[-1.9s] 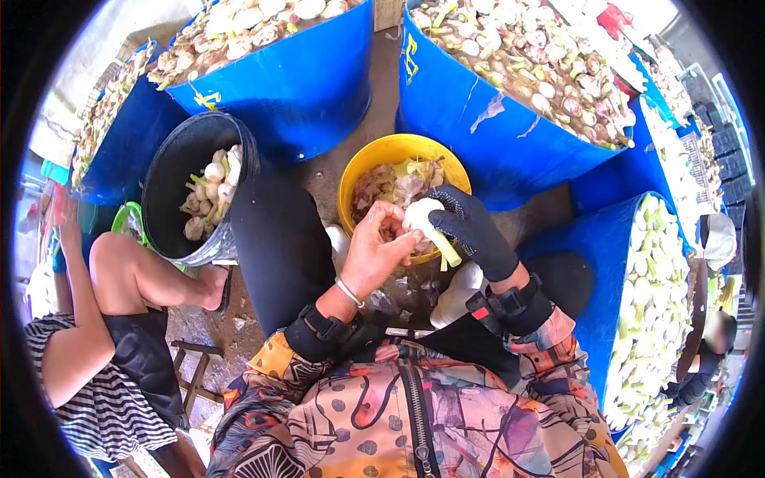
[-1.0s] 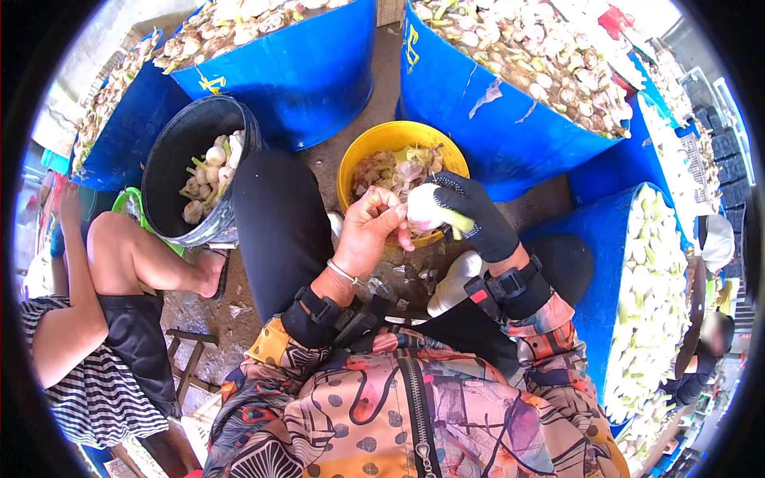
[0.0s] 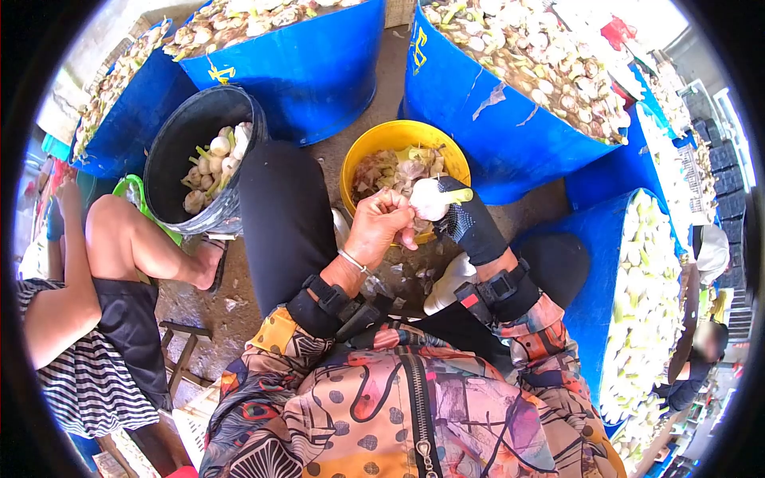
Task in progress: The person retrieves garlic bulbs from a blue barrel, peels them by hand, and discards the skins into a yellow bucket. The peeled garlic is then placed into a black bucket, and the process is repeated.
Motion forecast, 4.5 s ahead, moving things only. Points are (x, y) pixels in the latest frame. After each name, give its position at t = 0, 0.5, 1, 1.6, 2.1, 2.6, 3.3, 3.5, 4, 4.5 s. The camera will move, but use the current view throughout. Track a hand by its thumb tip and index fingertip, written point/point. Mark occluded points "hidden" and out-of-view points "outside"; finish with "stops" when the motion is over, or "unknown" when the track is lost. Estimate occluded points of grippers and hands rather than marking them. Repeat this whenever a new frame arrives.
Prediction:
white garlic bulb with green stalk: (428, 198) (426, 194) (455, 186) (460, 178) hidden hidden hidden hidden hidden hidden
purple-skinned garlic bulb: hidden hidden hidden hidden hidden hidden hidden hidden (520, 85) (418, 179)
left hand: (411, 211)/(408, 213) (410, 204)/(408, 207) (399, 202)/(397, 194) (423, 212)/(423, 189) (443, 231)/(449, 223) (449, 234)/(456, 229) (428, 193)/(432, 190) (425, 194)/(429, 191) (435, 187)/(432, 171) (423, 186)/(426, 173)
right hand: (430, 200)/(424, 191) (444, 186)/(435, 180) (465, 174)/(439, 179) (478, 172)/(461, 161) (661, 286)/(663, 267) (665, 182)/(656, 165) (568, 86)/(577, 85) (558, 92)/(564, 89) (541, 63)/(542, 62) (458, 141)/(445, 138)

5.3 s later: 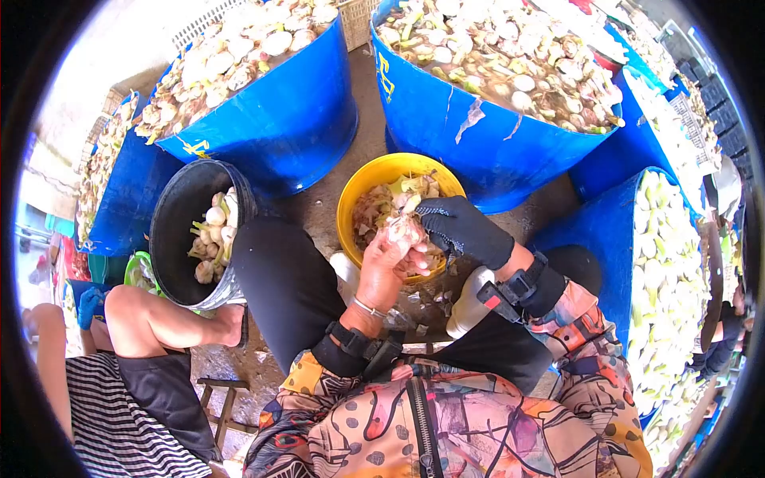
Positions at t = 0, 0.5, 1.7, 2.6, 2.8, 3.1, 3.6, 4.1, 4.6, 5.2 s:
purple-skinned garlic bulb: (404, 232) (407, 235) (409, 245) (404, 254) (407, 257) (415, 267) (409, 262) (422, 255) (422, 255) (411, 258)
left hand: (404, 238)/(413, 227) (389, 237)/(416, 237) (406, 237)/(416, 231) (389, 234)/(416, 251) (389, 237)/(420, 252) (396, 243)/(438, 271) (388, 240)/(433, 265) (401, 241)/(427, 257) (397, 246)/(430, 248) (389, 240)/(419, 258)
right hand: (426, 223)/(414, 217) (433, 239)/(415, 228) (421, 235)/(413, 218) (414, 243)/(409, 233) (415, 245)/(407, 231) (427, 247)/(414, 234) (422, 253)/(418, 236) (420, 237)/(423, 230) (430, 222)/(422, 219) (423, 240)/(419, 227)

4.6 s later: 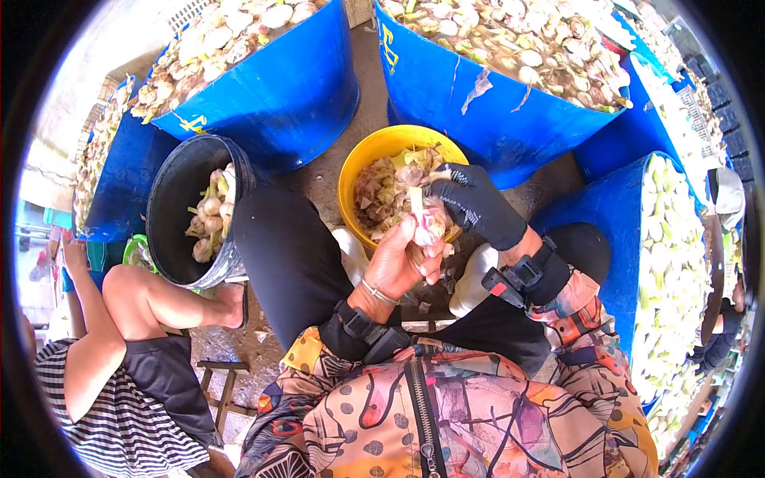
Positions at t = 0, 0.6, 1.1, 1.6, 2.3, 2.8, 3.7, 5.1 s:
left hand: (403, 215)/(437, 218) (394, 209)/(424, 228) (403, 211)/(431, 229) (395, 206)/(431, 220) (420, 223)/(431, 228) (421, 232)/(432, 222) (424, 233)/(426, 245) (436, 236)/(425, 215)
right hand: (437, 190)/(428, 187) (430, 208)/(425, 196) (431, 197)/(428, 200) (434, 228)/(424, 200) (438, 237)/(423, 209) (442, 233)/(427, 205) (439, 244)/(418, 210) (441, 223)/(440, 212)

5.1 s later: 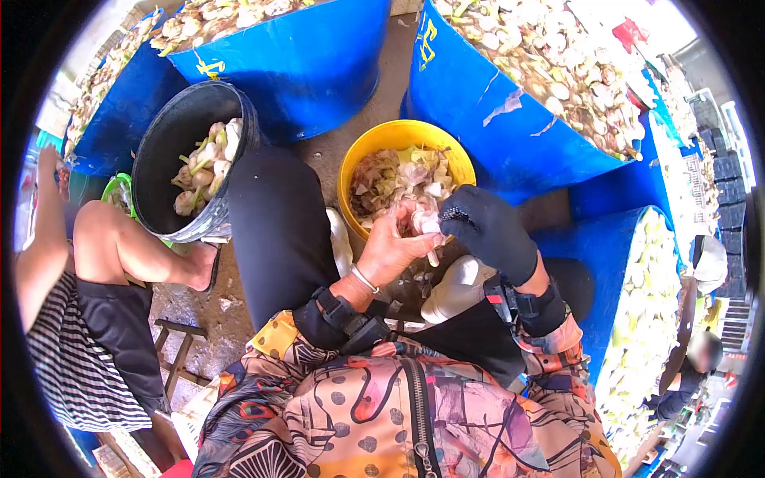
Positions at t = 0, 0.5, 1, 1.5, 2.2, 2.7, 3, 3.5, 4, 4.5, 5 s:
purple-skinned garlic bulb: (427, 221) (427, 214) (429, 212) (428, 214) (440, 221) (435, 213) (435, 212) (439, 210) (426, 220) stops
left hand: (438, 236)/(431, 213) (434, 232)/(423, 210) (422, 220)/(430, 203) (408, 207)/(435, 216) (418, 218)/(431, 228) (417, 217)/(419, 223) (422, 221)/(417, 221) (427, 227)/(431, 222) (433, 231)/(434, 218) (432, 229)/(435, 220) (441, 238)/(430, 211)
right hand: (449, 225)/(451, 213) (460, 211)/(454, 200) (440, 223)/(444, 195) (469, 198)/(465, 187) (456, 206)/(451, 201) (451, 206)/(450, 192) (455, 200)/(451, 195) (468, 193)/(457, 193) (447, 217)/(444, 201) stops

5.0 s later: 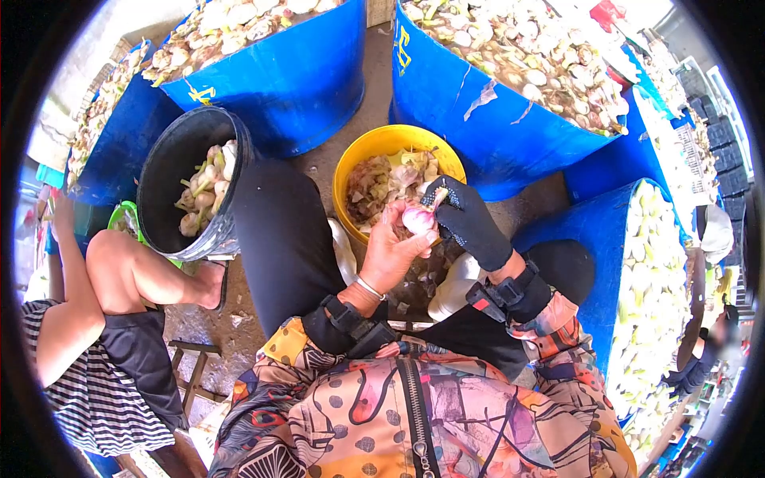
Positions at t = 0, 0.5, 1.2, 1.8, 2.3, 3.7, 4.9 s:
purple-skinned garlic bulb: (418, 219) (422, 223) (404, 216) (403, 211) (401, 203) (435, 231) (442, 182)
left hand: (430, 231)/(418, 207) (398, 207)/(432, 217) (384, 201)/(429, 214) (382, 198)/(414, 210) (379, 191)/(414, 205) (425, 233)/(419, 224) (417, 226)/(418, 220)
right hand: (438, 210)/(430, 194) (442, 208)/(434, 193) (454, 202)/(445, 185) (416, 241)/(419, 220) (444, 198)/(444, 185) (434, 220)/(434, 211) (476, 172)/(469, 176)

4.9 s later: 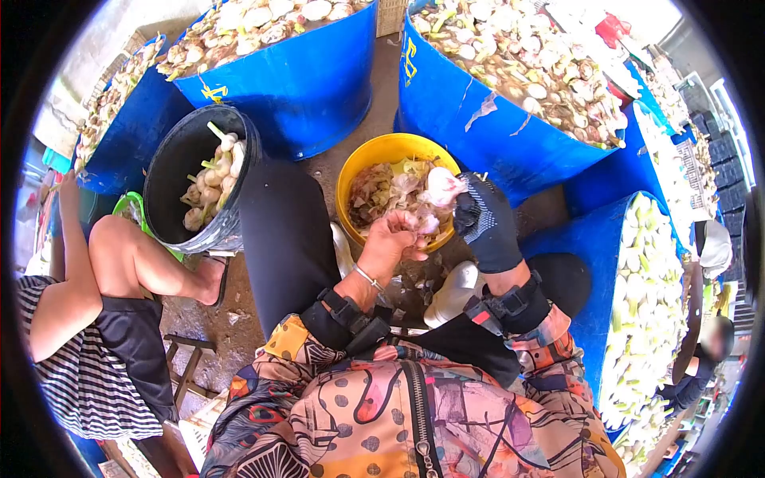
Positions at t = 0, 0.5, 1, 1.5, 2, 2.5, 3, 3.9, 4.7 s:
purple-skinned garlic bulb: (441, 188) (409, 202) (345, 110) hidden hidden hidden hidden hidden hidden
yellow bucket of garlic skins: (399, 195) (399, 195) (399, 195) (399, 195) (402, 195) (423, 228) stops
pale garlic bulb with short stalk: hidden hidden hidden hidden hidden hidden (506, 98) (416, 203) (424, 218)
left hand: (416, 230)/(417, 225) (408, 222)/(405, 227) (400, 222)/(403, 215) (425, 215)/(424, 184) (432, 260)/(429, 245) (459, 282)/(458, 277) (450, 223)/(450, 201) (428, 215)/(416, 189) (407, 208)/(435, 220)
right hand: (474, 179)/(467, 183) (441, 200)/(436, 201) (368, 123)/(357, 105) (466, 64)/(459, 58) (534, 120)/(539, 106) (540, 117)/(537, 110) (532, 86)/(526, 87) (438, 212)/(429, 196) (457, 197)/(447, 181)

